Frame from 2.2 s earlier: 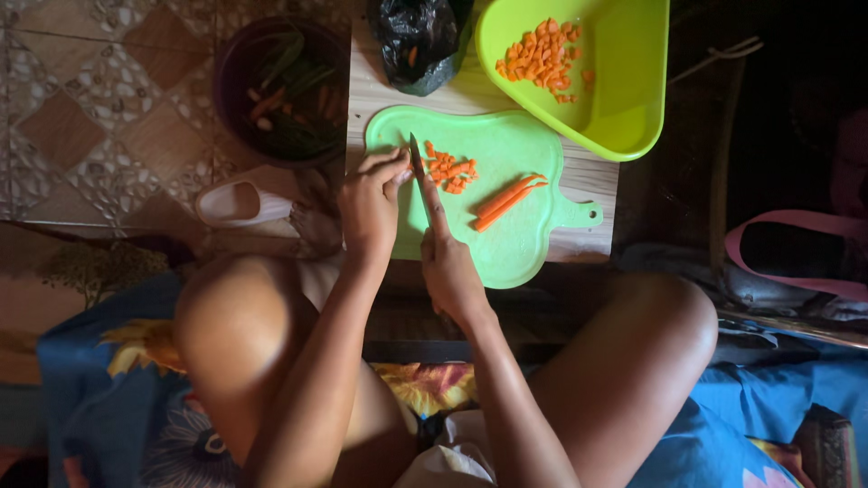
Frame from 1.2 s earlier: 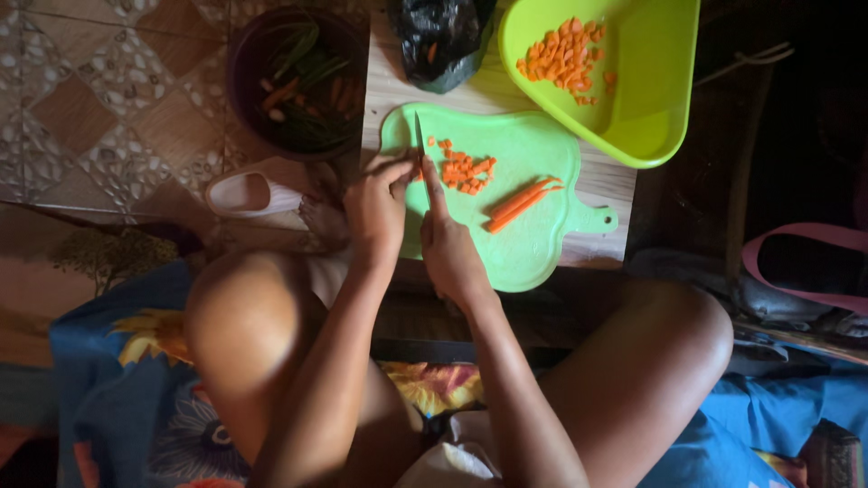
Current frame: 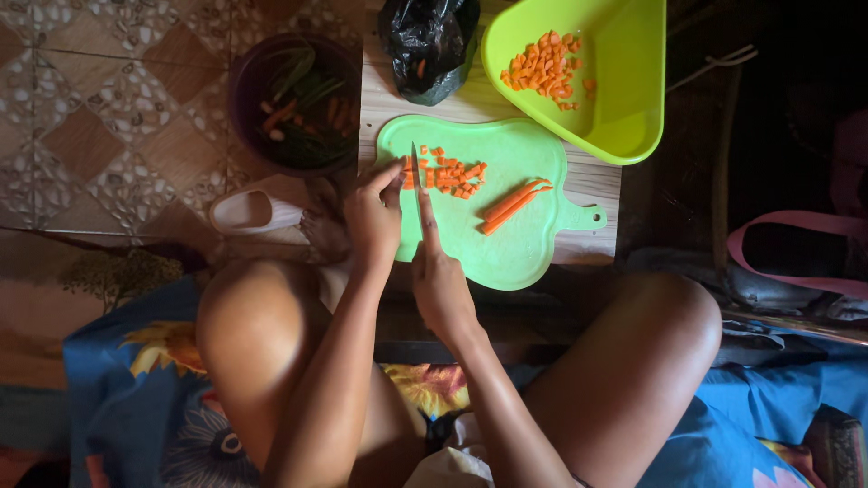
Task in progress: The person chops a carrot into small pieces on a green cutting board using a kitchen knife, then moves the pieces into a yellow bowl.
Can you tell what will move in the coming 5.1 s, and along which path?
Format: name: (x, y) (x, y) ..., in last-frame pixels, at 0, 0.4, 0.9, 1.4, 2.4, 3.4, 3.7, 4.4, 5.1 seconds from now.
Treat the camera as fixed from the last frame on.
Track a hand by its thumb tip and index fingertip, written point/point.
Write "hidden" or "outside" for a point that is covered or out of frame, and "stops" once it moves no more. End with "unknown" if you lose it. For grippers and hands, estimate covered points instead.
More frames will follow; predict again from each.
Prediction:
kitchen knife: (425, 213) (415, 204) (416, 204) (418, 222) (471, 235) (550, 174) (548, 176) (550, 174) (601, 159)
handful of diced carrot: (457, 176) (457, 176) (457, 176) (457, 176) (457, 176) (478, 194) hidden hidden (505, 103)
left hand: (401, 177)/(403, 158) (401, 180)/(401, 162) (401, 180)/(402, 163) (401, 177)/(402, 160) (389, 178)/(396, 153) (475, 178)/(473, 163) (482, 176)/(463, 173) (475, 165)/(450, 181) (480, 37)/(466, 80)
right hand: (419, 251)/(435, 193) (418, 257)/(426, 184) (415, 245)/(420, 173) (416, 269)/(429, 201) (462, 264)/(474, 208) (548, 204)/(533, 158) (546, 205)/(532, 161) (550, 208)/(536, 162) (589, 185)/(576, 152)

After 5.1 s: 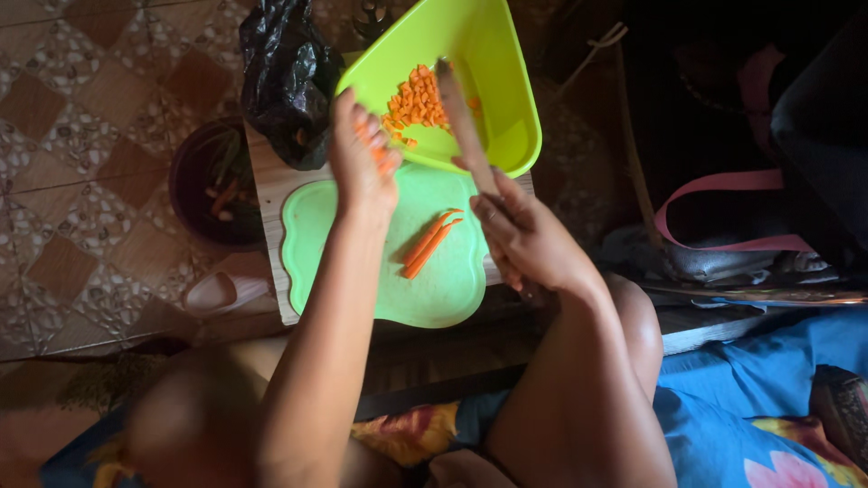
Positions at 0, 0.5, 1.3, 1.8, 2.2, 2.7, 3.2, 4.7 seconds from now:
kitchen knife: (483, 174) (519, 161) (500, 169) (489, 172) (497, 173) (505, 167) (477, 172) (488, 169)
handful of diced carrot: (376, 146) (442, 99) (430, 108) stops
left hand: (350, 90)/(353, 130) (442, 53)/(450, 79) (391, 260)/(350, 206) (384, 231)/(386, 225) (377, 214)/(382, 207) (431, 97)/(438, 88) (403, 242)/(418, 210) (408, 123)/(410, 107)
right hand: (473, 204)/(462, 171) (499, 177)/(488, 143) (482, 192)/(480, 172) (472, 196)/(469, 169) (478, 197)/(475, 167) (484, 189)/(480, 166) (462, 204)/(455, 189) (472, 198)/(466, 178)

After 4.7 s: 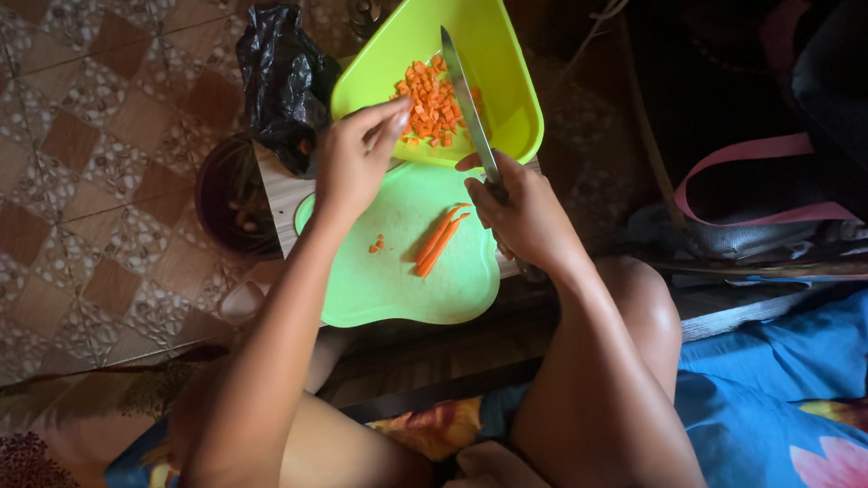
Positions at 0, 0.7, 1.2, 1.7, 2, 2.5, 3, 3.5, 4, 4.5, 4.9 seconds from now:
kitchen knife: (487, 157) (485, 153) (482, 152) (483, 149) (483, 154) (480, 155) (478, 154) (500, 137) (494, 147) (448, 200) (448, 229)
bunch of long carrot sticks: (438, 241) (438, 241) (438, 241) (438, 241) (438, 241) (438, 241) (438, 241) (438, 241) (432, 234) (407, 229) (398, 229)
left hand: (402, 118)/(406, 101) (382, 239)/(384, 228) (378, 235)/(390, 219) (376, 176)/(372, 158) (404, 105)/(414, 75) (372, 257)/(382, 240) (376, 244)/(380, 234) (422, 124)/(424, 113) (449, 239)/(445, 210) (403, 239)/(409, 230) (406, 236)/(405, 225)
right hand: (471, 189)/(465, 169) (466, 177)/(459, 162) (464, 179)/(458, 163) (465, 179)/(460, 164) (463, 181)/(460, 164) (462, 183)/(458, 169) (460, 183)/(456, 169) (480, 168)/(475, 152) (473, 175)/(468, 159) (447, 226)/(439, 207) (434, 218)/(437, 213)

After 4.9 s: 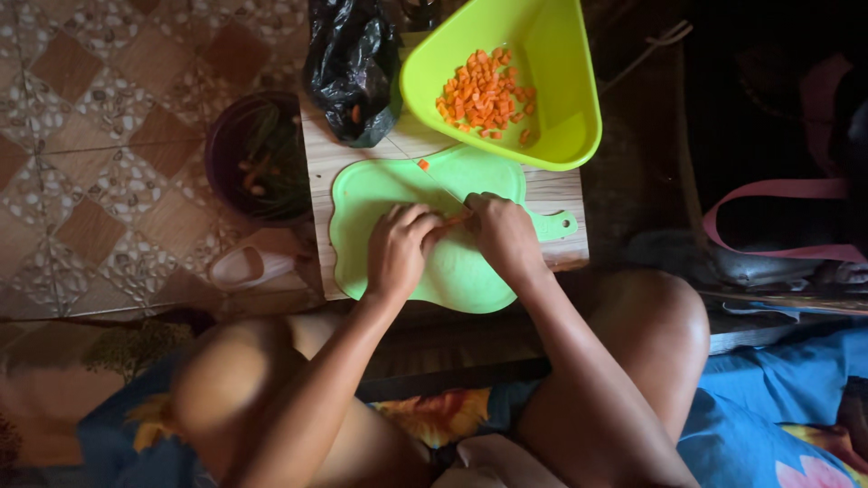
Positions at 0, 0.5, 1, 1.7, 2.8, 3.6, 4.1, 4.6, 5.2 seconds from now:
kitchen knife: (487, 229) (478, 260) (471, 249) (471, 249) (464, 244) (463, 250) (459, 242) (455, 252) (457, 254)
right hand: (468, 217)/(470, 213) (476, 300)/(487, 244) (468, 294)/(479, 233) (468, 296)/(479, 233) (462, 293)/(473, 228) (463, 296)/(471, 232) (455, 282)/(469, 225) (452, 296)/(464, 235) (453, 296)/(466, 239)

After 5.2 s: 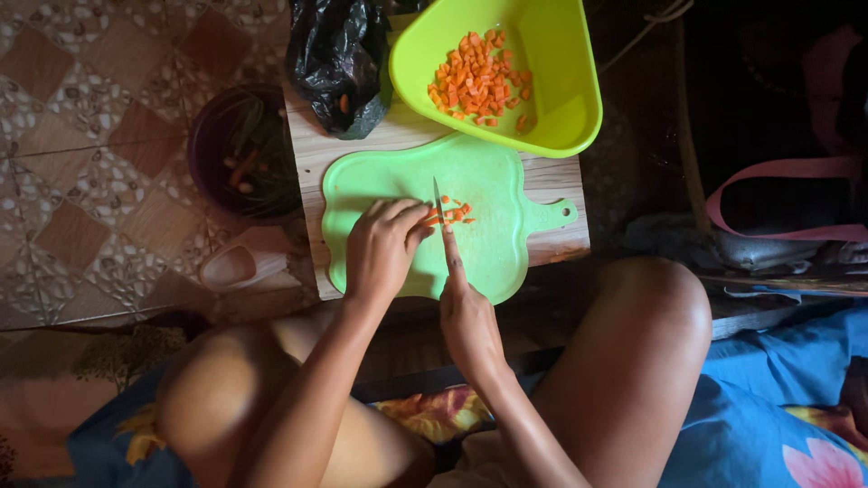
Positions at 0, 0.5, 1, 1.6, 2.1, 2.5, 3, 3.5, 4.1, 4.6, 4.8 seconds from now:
right hand: (448, 290)/(458, 230) (442, 283)/(452, 224) (456, 299)/(460, 238) (441, 283)/(445, 217) (440, 290)/(441, 230) (446, 290)/(453, 232) (441, 283)/(447, 222) (438, 297)/(446, 236) (440, 291)/(451, 236) (435, 278)/(448, 222) (438, 282)/(465, 227)

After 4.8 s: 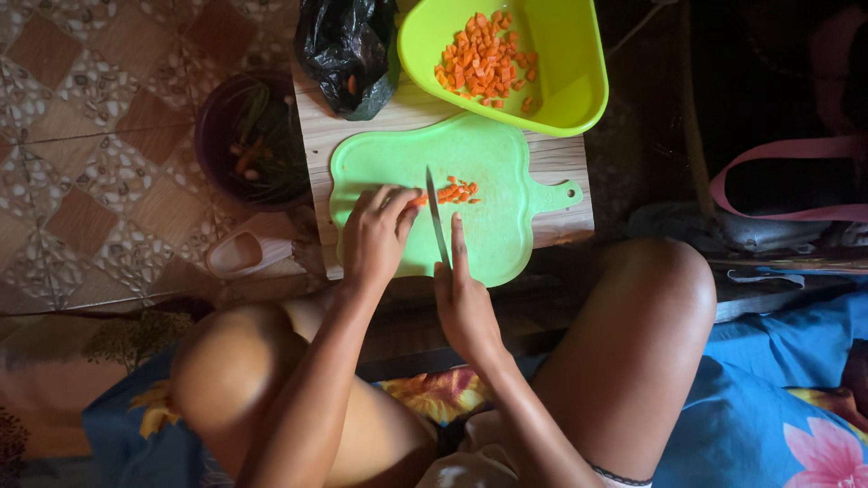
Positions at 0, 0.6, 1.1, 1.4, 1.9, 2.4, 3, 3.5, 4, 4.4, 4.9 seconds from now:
kitchen knife: (441, 244) (462, 244) (443, 174) (453, 160) (503, 159) (509, 168) (476, 170) (422, 195) (400, 204) (468, 175) (432, 191)
bunch of long carrot sticks: (418, 201) (409, 188) (416, 188) (421, 180) (458, 198) (468, 206) (466, 194) (421, 220) (411, 206) (407, 199) (402, 192)
left hand: (417, 205)/(416, 194) (408, 187)/(408, 174) (412, 188)/(414, 172) (414, 188)/(415, 167) (433, 215)/(442, 187) (440, 225)/(448, 197) (449, 217)/(449, 186) (347, 181)/(445, 212) (382, 168)/(432, 186) (377, 184)/(375, 162) (400, 207)/(400, 169)
right hand: (439, 271)/(467, 218) (453, 261)/(451, 252) (431, 206)/(443, 176) (430, 188)/(448, 172) (476, 209)/(484, 182) (486, 217)/(489, 192) (470, 202)/(450, 191) (408, 244)/(410, 231) (401, 220)/(410, 252) (446, 205)/(468, 202) (429, 216)/(432, 204)

